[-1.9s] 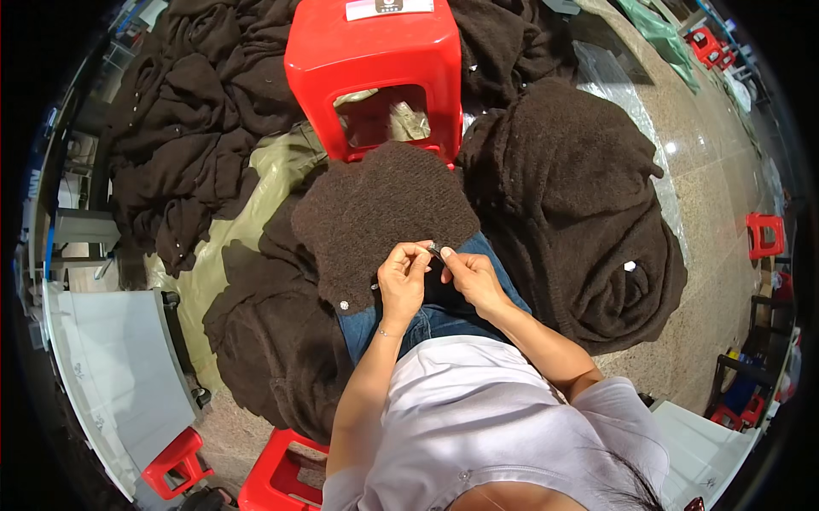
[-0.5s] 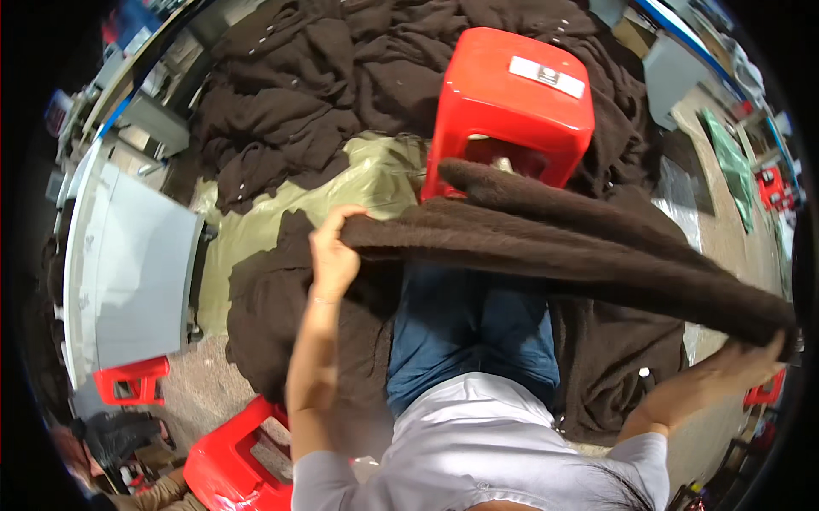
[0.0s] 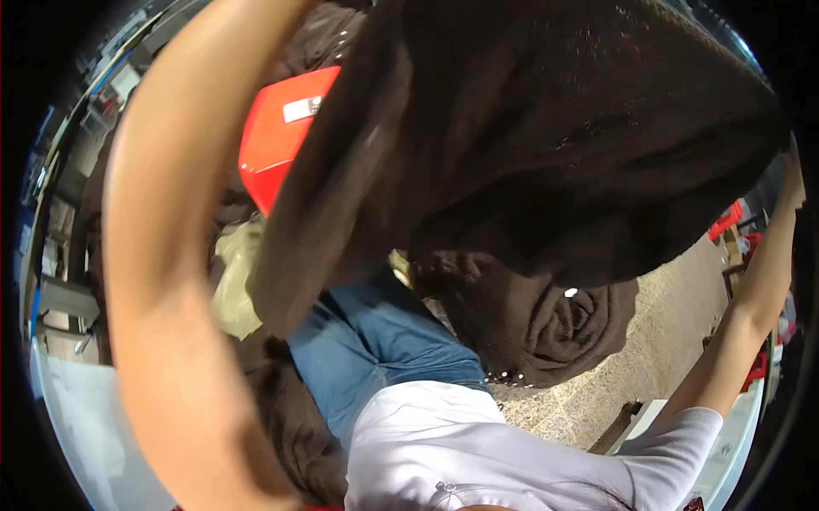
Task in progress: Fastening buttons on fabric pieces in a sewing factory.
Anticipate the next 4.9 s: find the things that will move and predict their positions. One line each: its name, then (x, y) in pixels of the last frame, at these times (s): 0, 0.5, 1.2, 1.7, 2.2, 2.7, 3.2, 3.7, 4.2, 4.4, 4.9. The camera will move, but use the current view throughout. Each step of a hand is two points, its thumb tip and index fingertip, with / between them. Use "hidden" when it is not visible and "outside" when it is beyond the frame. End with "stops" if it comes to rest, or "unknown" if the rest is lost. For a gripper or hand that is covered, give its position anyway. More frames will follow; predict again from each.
brown knit garment with buttons: (525, 147) (677, 156) (428, 263) stops
brown knit garment with buttons: (288, 402) (288, 402) (288, 402) (288, 402) (294, 418) (279, 412) (281, 410) (276, 408) (279, 413) (278, 404) (285, 388)
small metal thread snips: hidden hidden (478, 289) (350, 329) (352, 324) (355, 323) (340, 310) (347, 311) (326, 401) (347, 444) (349, 436)
left hand: outside (526, 13)/(548, 18) (319, 327)/(312, 310) (298, 474)/(274, 476) (333, 420)/(331, 418) (268, 402)/(274, 406) (275, 348)/(264, 345) (276, 342)/(276, 343) (322, 438)/(322, 437) (258, 429)/(259, 431) (303, 341)/(303, 335)

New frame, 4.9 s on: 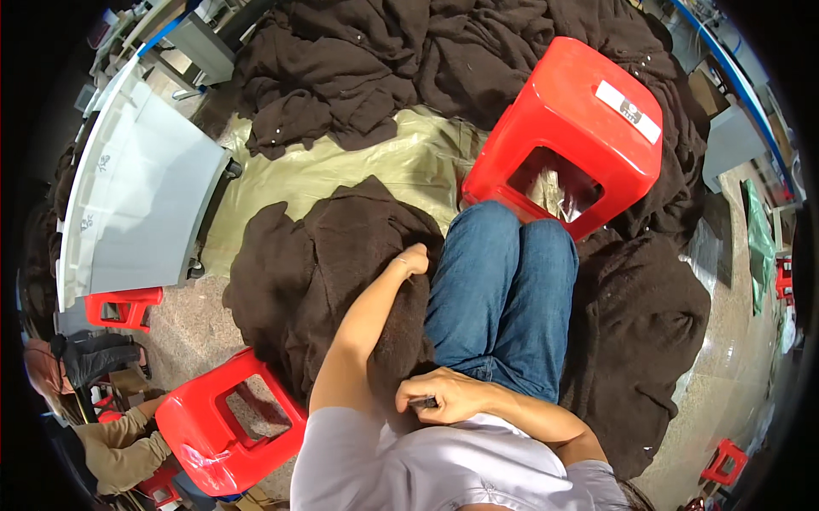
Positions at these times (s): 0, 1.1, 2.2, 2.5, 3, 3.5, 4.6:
brown knit garment with buttons: (371, 287) (464, 290) (482, 319) (476, 327) (476, 327) (383, 60) (496, 266)
small metal thread snips: (424, 402) hidden (650, 347) (606, 305) (489, 215) hidden (512, 355)
left hand: (422, 263)/(424, 256) (353, 296)/(338, 279) (400, 350)/(403, 334) (396, 350)/(400, 346) (411, 267)/(416, 238) unknown
right hand: (426, 416)/(408, 410) (527, 376)/(525, 373) (631, 338)/(638, 336) (597, 410)/(589, 397) (475, 263)/(468, 182) outside (497, 348)/(497, 341)

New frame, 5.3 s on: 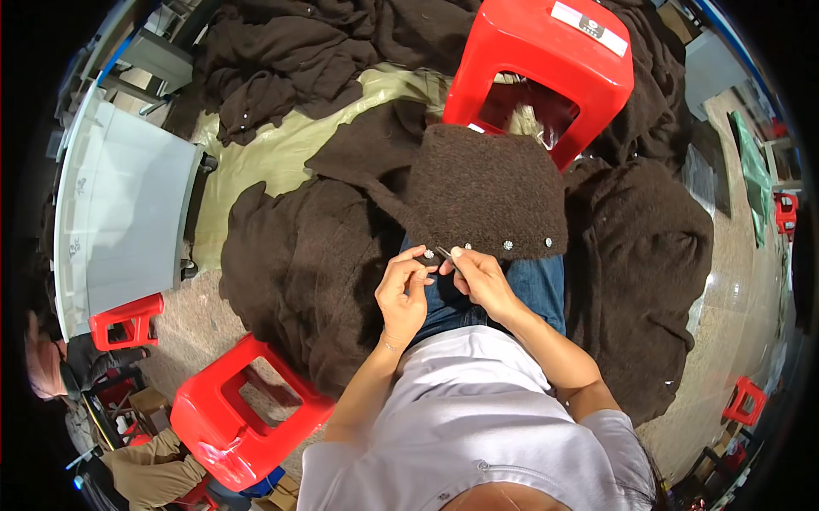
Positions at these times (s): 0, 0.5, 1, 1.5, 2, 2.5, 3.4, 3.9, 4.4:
small metal thread snips: (447, 255) (434, 269) (439, 276) (441, 274) (458, 269) (516, 259) (483, 268) (462, 268) (474, 274)
left hand: (425, 270)/(425, 266) (420, 270)/(419, 265) (418, 274)/(418, 273) (419, 274)/(420, 274) (397, 267)/(398, 267) (402, 256)/(401, 254) (458, 261)/(455, 260) (445, 261)/(447, 261) (439, 256)/(441, 262)
right hand: (459, 248)/(445, 272) (440, 265)/(442, 289) (442, 260)/(443, 292) (443, 259)/(444, 290) (466, 253)/(459, 288) (530, 247)/(507, 273) (495, 259)/(481, 290) (470, 262)/(466, 293) (483, 267)/(480, 297)

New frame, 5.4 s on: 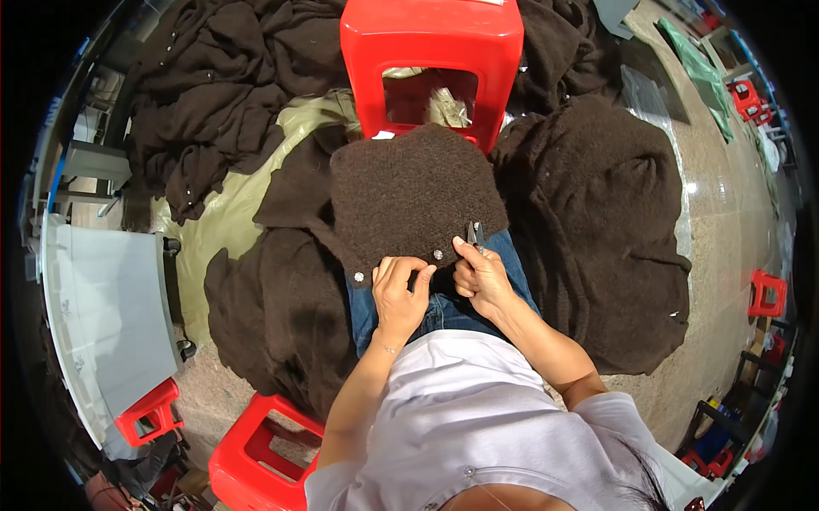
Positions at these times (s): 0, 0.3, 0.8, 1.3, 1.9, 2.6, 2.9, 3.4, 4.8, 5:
small metal thread snips: (472, 236) (474, 237) (472, 240) (468, 245) (444, 273) (451, 269) (496, 274) hidden (470, 247) (477, 248)
left hand: (430, 268)/(423, 269) (432, 260)/(427, 246) (436, 250)/(439, 233) (418, 250)/(422, 251) (418, 255)/(421, 255) (409, 253)/(408, 251) (464, 240)/(471, 229) (442, 233)/(443, 232) (457, 240)/(458, 240) (460, 239)/(461, 240)
right hand: (458, 238)/(476, 263) (459, 237)/(476, 264) (456, 244)/(474, 272) (453, 247)/(470, 273) (452, 256)/(446, 291) (458, 264)/(458, 301) (506, 259)/(490, 293) unknown

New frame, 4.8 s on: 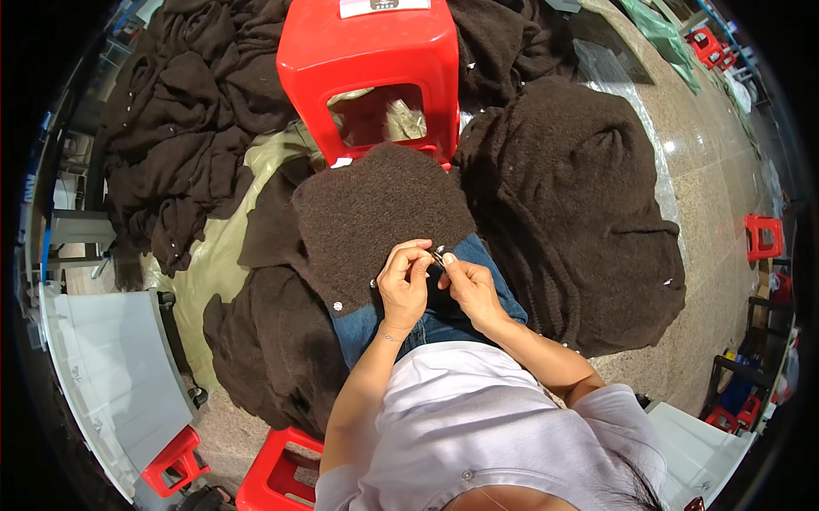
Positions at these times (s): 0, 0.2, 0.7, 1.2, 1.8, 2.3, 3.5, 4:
brown knit garment with buttons: (379, 215) (378, 216) (379, 216) (378, 217) (377, 218) (371, 222) (364, 211) (561, 74)
left hand: (425, 255)/(426, 255) (427, 254)/(428, 254) (430, 254)/(432, 254) (428, 255)/(431, 256) (427, 256)/(431, 258) (432, 263)/(432, 267) (251, 259)/(241, 246) outside
right hand: (448, 256)/(443, 287) (455, 252)/(447, 284) (449, 261)/(454, 277) (446, 262)/(454, 275) (446, 265)/(459, 271) (458, 254)/(458, 273) (714, 234)/(720, 209) unknown

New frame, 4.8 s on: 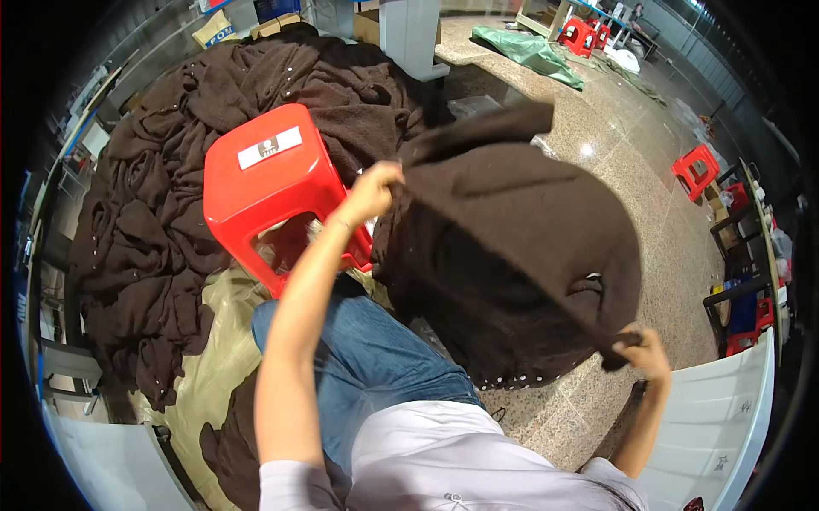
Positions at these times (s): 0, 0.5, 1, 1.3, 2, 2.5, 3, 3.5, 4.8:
brown knit garment with buttons: (525, 224) (427, 270) stops
brown knit garment with buttons: (237, 441) (237, 441) (237, 441) (248, 486) (281, 474) (265, 484) (277, 470) (277, 454) (273, 467)
small metal thread snips: hidden hidden (332, 345) (332, 345) (331, 345) (336, 347) (167, 326) hidden (312, 417)
left hand: (389, 193)/(401, 183) (302, 332)/(293, 322) (327, 486)/(311, 494) (252, 465)/(251, 476) (330, 495)/(323, 501) (284, 449)/(280, 448) (335, 481)/(345, 480) (358, 482)/(361, 479) (267, 460)/(271, 467)
right hand: (617, 348)/(619, 343) (426, 337)/(426, 339) (321, 362)/(327, 366) (320, 359)/(329, 362) (320, 357)/(330, 361) (323, 360)/(332, 363) (168, 326)/(177, 364) (164, 441)/(180, 471) (310, 432)/(312, 430)

